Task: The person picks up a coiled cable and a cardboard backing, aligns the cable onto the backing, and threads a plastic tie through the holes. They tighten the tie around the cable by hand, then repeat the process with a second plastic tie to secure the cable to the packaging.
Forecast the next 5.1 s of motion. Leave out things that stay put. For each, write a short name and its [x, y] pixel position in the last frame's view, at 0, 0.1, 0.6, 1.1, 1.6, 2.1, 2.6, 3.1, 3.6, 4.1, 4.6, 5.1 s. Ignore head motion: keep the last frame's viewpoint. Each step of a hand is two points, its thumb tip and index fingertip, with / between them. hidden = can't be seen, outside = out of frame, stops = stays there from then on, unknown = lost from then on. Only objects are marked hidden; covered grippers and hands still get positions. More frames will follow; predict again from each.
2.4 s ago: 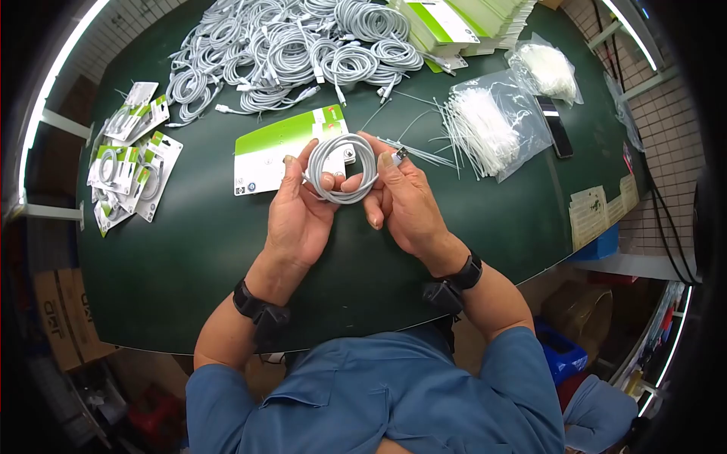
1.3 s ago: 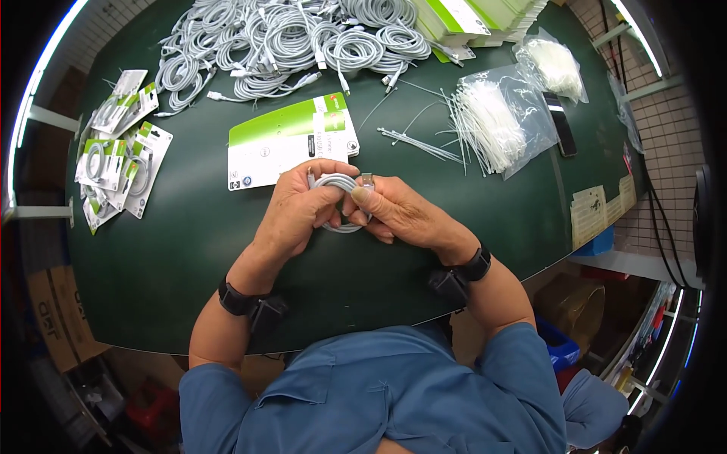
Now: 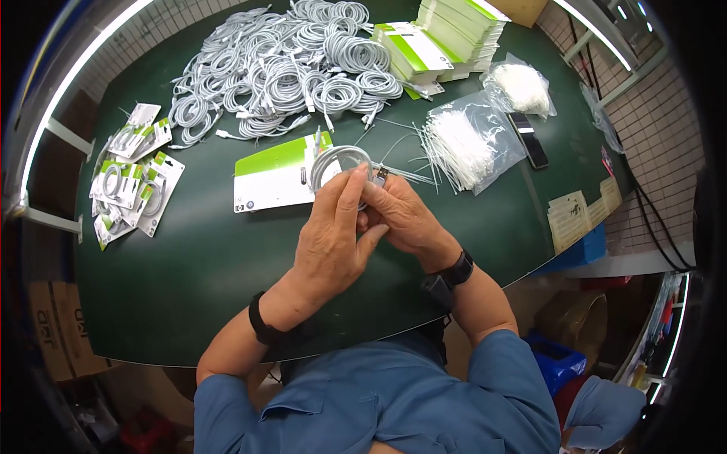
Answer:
coiled white USB cable: [340, 173] [343, 173] [343, 180] [337, 183] [337, 217] [331, 197] [331, 188] [350, 171] [361, 153] [354, 162] [339, 173] [314, 218]
green and white cardboard backing: [282, 173] [282, 173] [282, 173] [282, 173] [282, 173] [282, 173] [282, 173] [282, 173] [289, 166] [334, 225] [324, 221] [309, 244]
left hand: [374, 227]/[362, 166] [378, 226]/[364, 162] [358, 224]/[368, 185] [346, 219]/[354, 207] [333, 264]/[344, 255] [329, 242]/[337, 237] [327, 228]/[340, 221] [303, 210]/[305, 174] [289, 202]/[288, 162] [313, 235]/[313, 232] [327, 259]/[320, 234] [301, 250]/[320, 241]
right hand: [364, 173]/[343, 192] [357, 179]/[341, 188] [357, 187]/[362, 155] [361, 202]/[362, 154] [365, 262]/[353, 241] [352, 237]/[341, 223] [345, 223]/[340, 210] [359, 204]/[359, 186] [365, 190]/[364, 172] [362, 199]/[364, 181] [344, 200]/[343, 183] [337, 246]/[326, 236]

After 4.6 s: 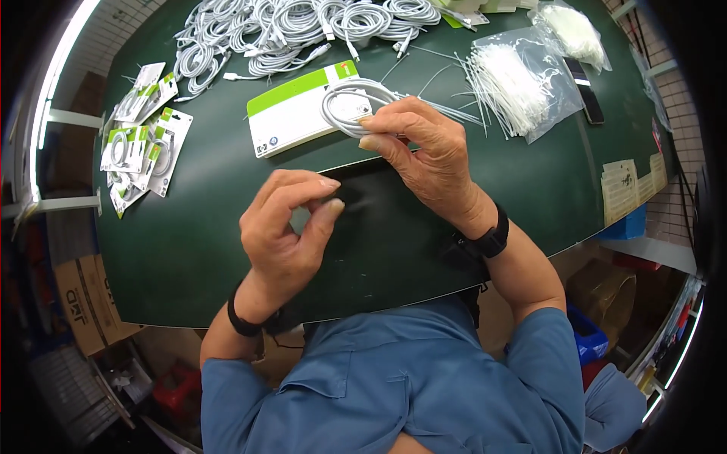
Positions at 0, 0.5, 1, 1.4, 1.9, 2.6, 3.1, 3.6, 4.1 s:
coiled white USB cable: [359, 108] [327, 164] [346, 129] [344, 128] [344, 132] [344, 130] [302, 112] [265, 103] [279, 117]
green and white cardboard backing: [338, 169] [326, 194] [340, 150] [340, 140] [340, 143] [340, 137] [313, 117] [292, 109] [300, 119]
left hand: [343, 216]/[335, 185] [316, 201]/[340, 190] [345, 173]/[352, 144] [333, 136]/[336, 124] [336, 141]/[339, 133] [335, 138]/[338, 131] [289, 115]/[288, 105] [252, 110]/[252, 101] [266, 121]/[260, 104]
right hand: [366, 141]/[365, 121] [357, 198]/[341, 187] [366, 173]/[359, 158] [358, 176]/[346, 158] [357, 185]/[345, 162] [361, 175]/[350, 159] [428, 99]/[428, 80] [438, 116]/[447, 113] [440, 109]/[444, 108]

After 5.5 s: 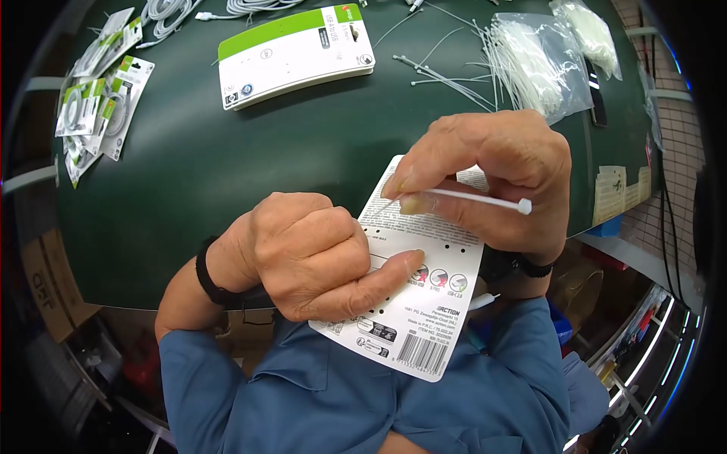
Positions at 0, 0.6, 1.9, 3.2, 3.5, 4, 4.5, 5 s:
coiled white USB cable: hidden hidden [345, 37] [375, 37] [375, 40] [383, 42] [383, 52] [388, 54]
green and white cardboard backing: [411, 267] [408, 269] [361, 35] [382, 36] [384, 37] [386, 39] [380, 50] [381, 50]
white plastic zip tie: [454, 195] [442, 194] [348, 121] [366, 123] [382, 158] [383, 103] [387, 93] [382, 129]
left hand: [377, 258]/[411, 247] [375, 260]/[409, 249] [323, 33]/[320, 21] [356, 35]/[353, 32] [356, 35]/[352, 30] [369, 47]/[369, 39] [364, 59]/[361, 45] [362, 53]/[346, 34]
right hand: [420, 193]/[413, 184] [404, 212]/[404, 201] [382, 131]/[381, 121] [361, 140]/[364, 135] [368, 129]/[367, 123] [385, 97]/[398, 89] [369, 99]/[390, 95] [372, 107]/[391, 102]

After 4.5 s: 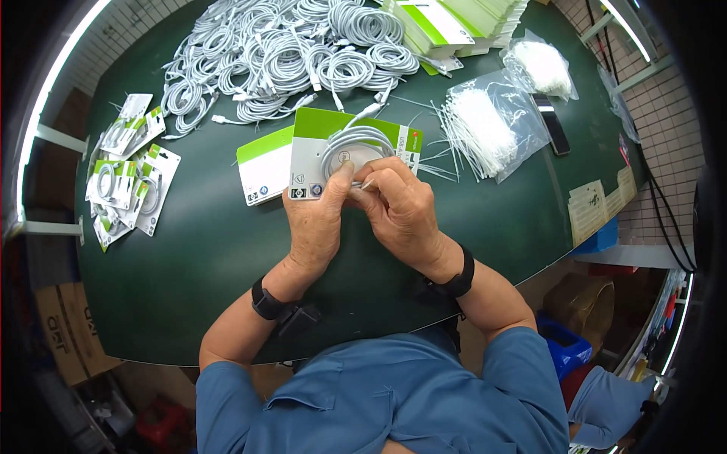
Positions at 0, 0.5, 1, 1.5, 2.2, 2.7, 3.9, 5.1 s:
coiled white USB cable: [358, 155] [360, 159] [360, 164] [359, 165] [354, 163] [353, 166] [298, 124] [380, 165]
green and white cardboard backing: [356, 154] [355, 156] [356, 154] [357, 155] [356, 153] [354, 155] [316, 127] [368, 150]
white plastic zip tie: [365, 187] [363, 215] [364, 239] [362, 252] [360, 258] [359, 253] hidden [378, 212]
left hand: [345, 164]/[342, 152] [342, 162]/[330, 147] [347, 166]/[334, 149] [342, 165]/[332, 144] [337, 157]/[330, 144] [341, 167]/[321, 138] [290, 140]/[300, 133] [366, 170]/[359, 154]
right hand: [352, 193]/[366, 189] [356, 199]/[367, 195] [354, 213]/[361, 208] [356, 234]/[362, 231] [350, 237]/[360, 231] [350, 235]/[355, 230] [336, 169]/[346, 163] [390, 220]/[384, 212]

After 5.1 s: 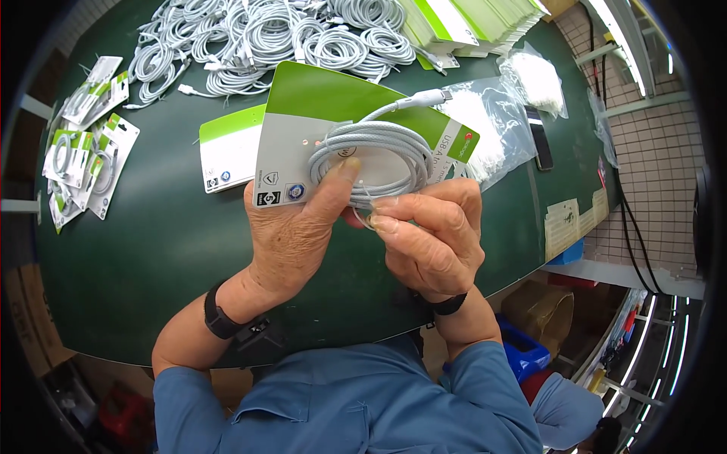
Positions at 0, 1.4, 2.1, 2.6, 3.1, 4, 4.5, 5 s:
coiled white USB cable: [370, 161] [372, 156] [343, 147] [365, 181] [383, 201] [355, 213] [377, 287] [349, 260]
green and white cardboard backing: [358, 142] [362, 142] [349, 138] [373, 173] [390, 186] [367, 196] [352, 258] [332, 234]
white plastic zip tie: [362, 217] [364, 203] [336, 187] [350, 221] [370, 234] [370, 173] [350, 211] [345, 202]
left hand: [354, 166]/[346, 146] [359, 168]/[353, 155] [331, 148]/[328, 128] [350, 171]/[338, 129] [369, 192]/[365, 160] [349, 210]/[349, 175] [349, 254]/[338, 234] [327, 221]/[318, 210]
right hand: [373, 225]/[373, 220] [378, 186]/[378, 184] [421, 160]/[430, 151] [418, 199]/[392, 168] [421, 205]/[392, 166] [381, 147]/[375, 159] [355, 178]/[359, 186] [367, 176]/[367, 183]

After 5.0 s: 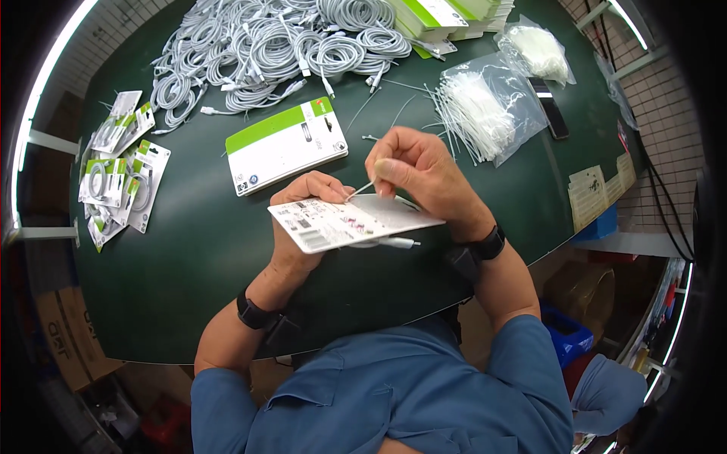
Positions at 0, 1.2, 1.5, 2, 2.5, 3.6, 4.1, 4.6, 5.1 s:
coiled white USB cable: [373, 243] [324, 164] [338, 165] [343, 198] [351, 193] [350, 192] [354, 195] [379, 211] [381, 211]
green and white cardboard backing: [354, 220] [336, 167] [346, 162] [355, 191] [352, 183] [349, 180] [353, 181] [386, 201] [388, 202]
white plastic zip tie: [361, 188] hidden hidden hidden hidden [343, 165] [343, 167] [361, 183] [362, 184]
white plastic zip tie: hidden hidden hidden hidden hidden hidden [373, 138] [403, 152] [407, 139]
left hand: [348, 209]/[339, 200] [334, 196]/[324, 166] [282, 184]/[240, 136] [329, 195]/[330, 159] [331, 190]/[333, 173] [327, 194]/[330, 183] [329, 198]/[334, 186] [349, 214]/[354, 206] [352, 215]/[358, 207]
right hand: [377, 163]/[379, 169] [378, 151]/[377, 138] [385, 151]/[384, 134] [371, 174]/[367, 149] [361, 177]/[371, 164] [364, 186]/[371, 175] [375, 177]/[379, 163] [414, 155]/[417, 147] [414, 144]/[417, 140]

